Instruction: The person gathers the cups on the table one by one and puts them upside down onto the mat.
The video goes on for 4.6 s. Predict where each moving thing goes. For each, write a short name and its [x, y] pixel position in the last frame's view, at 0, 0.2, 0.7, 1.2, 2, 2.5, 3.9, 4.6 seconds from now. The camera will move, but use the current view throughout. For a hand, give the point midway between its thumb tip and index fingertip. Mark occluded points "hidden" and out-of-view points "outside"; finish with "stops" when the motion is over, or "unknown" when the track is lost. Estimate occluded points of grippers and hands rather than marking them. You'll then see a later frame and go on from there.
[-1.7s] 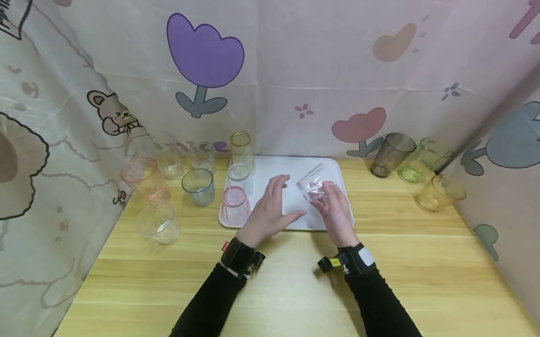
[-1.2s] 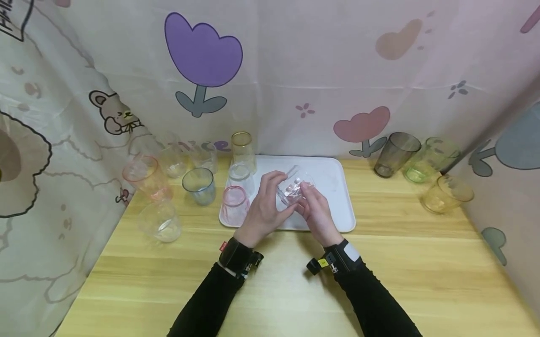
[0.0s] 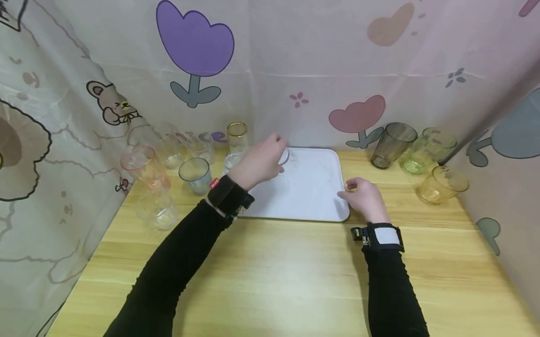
short clear glass: [282, 157] [283, 154] hidden hidden hidden hidden [262, 151] [262, 151]
left hand: [290, 158] [289, 156] [287, 150] [280, 142] [273, 146] [291, 146] [298, 222] [296, 222]
right hand: [348, 189] [350, 195] [351, 197] [351, 198] [350, 198] [350, 197] [350, 193] [409, 157]

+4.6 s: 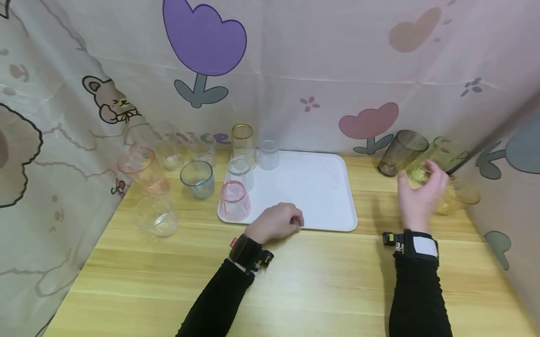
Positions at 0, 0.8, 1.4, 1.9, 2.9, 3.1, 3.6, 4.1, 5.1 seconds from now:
short amber glass: [458, 196] [458, 196] [454, 194] [447, 192] [392, 162] [374, 163] [328, 172] [310, 179] [295, 171]
left hand: [303, 231] [304, 232] [305, 232] [304, 233] [310, 205] [309, 198] [309, 192] [306, 190] [293, 176]
right hand: [422, 166] [480, 193] [469, 198] [461, 194] [408, 165] [389, 163] [343, 169] [323, 177] [348, 181]

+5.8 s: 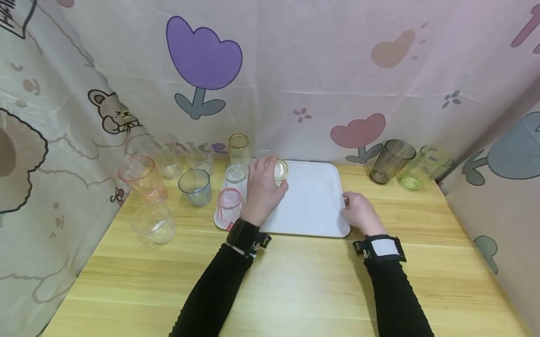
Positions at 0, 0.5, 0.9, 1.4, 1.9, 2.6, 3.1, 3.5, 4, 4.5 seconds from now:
short amber glass: [277, 172] [271, 174] [269, 175] [267, 176] [265, 178] stops
left hand: [285, 170] [279, 170] [276, 171] [271, 171] [282, 172] [316, 222] [315, 235] stops
right hand: [351, 203] [352, 204] [352, 204] [352, 204] [352, 204] [352, 198] [371, 183] [394, 173] [403, 164] [403, 157]

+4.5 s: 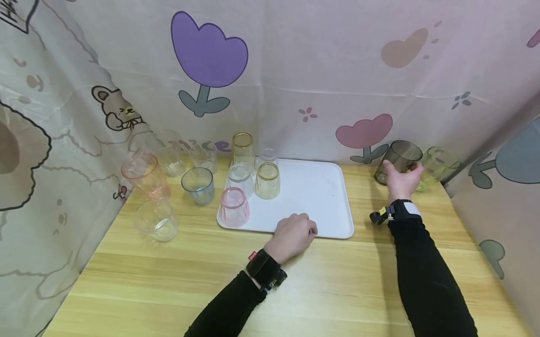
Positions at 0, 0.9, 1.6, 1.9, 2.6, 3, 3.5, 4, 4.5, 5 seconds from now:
tall smoky gray glass: [397, 162] [378, 161] [330, 175] [320, 179] [317, 182] [311, 175] [297, 173] [284, 178] [278, 188] [274, 193]
left hand: [319, 237] [318, 236] [304, 195] [303, 191] [311, 192] [307, 184] [296, 175] [287, 173] [285, 179] [282, 184]
right hand: [409, 159] [394, 161] [347, 171] [337, 175] [332, 178] [343, 177] [355, 188] [356, 202] stops

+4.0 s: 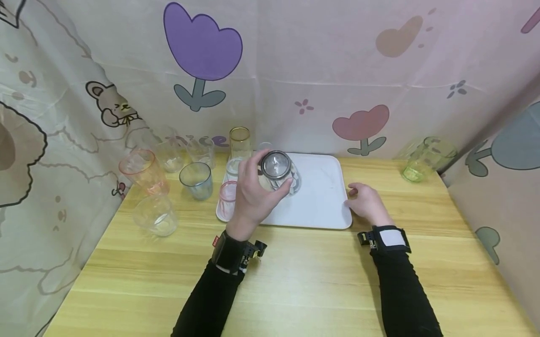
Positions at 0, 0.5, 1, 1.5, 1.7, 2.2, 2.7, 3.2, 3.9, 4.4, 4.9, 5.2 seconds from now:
tall smoky gray glass: [281, 171] [275, 182] [272, 187] [269, 190] stops
tall clear glass: [156, 215] [156, 215] [156, 215] [156, 215] [156, 215] [156, 215] [156, 215] [155, 213] [153, 210] [153, 211] [158, 203] [177, 191]
left hand: [284, 166] [282, 172] [280, 177] [275, 178] [273, 178] [270, 173] [234, 165] [176, 185] [151, 215] [159, 220] [157, 206] [172, 197]

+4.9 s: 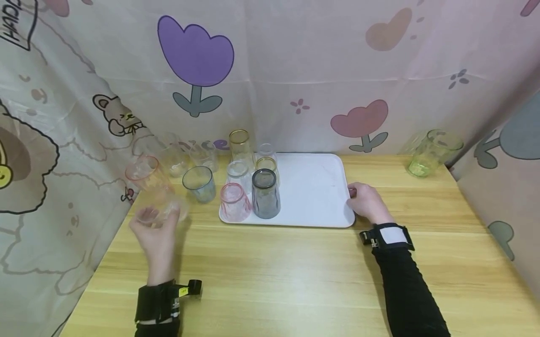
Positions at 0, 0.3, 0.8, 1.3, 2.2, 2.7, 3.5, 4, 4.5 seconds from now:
tall clear glass: [160, 206] [177, 194] [220, 186] [252, 190] [281, 176] [288, 159] [298, 151] [292, 154] [289, 155]
left hand: [160, 209] [173, 199] [216, 193] [247, 191] [282, 180] [290, 185] [305, 228] [299, 228] [298, 228]
right hand: [357, 195] [354, 194] [345, 181] [309, 179] [300, 178] [305, 157] [297, 143] [293, 148] [289, 150]

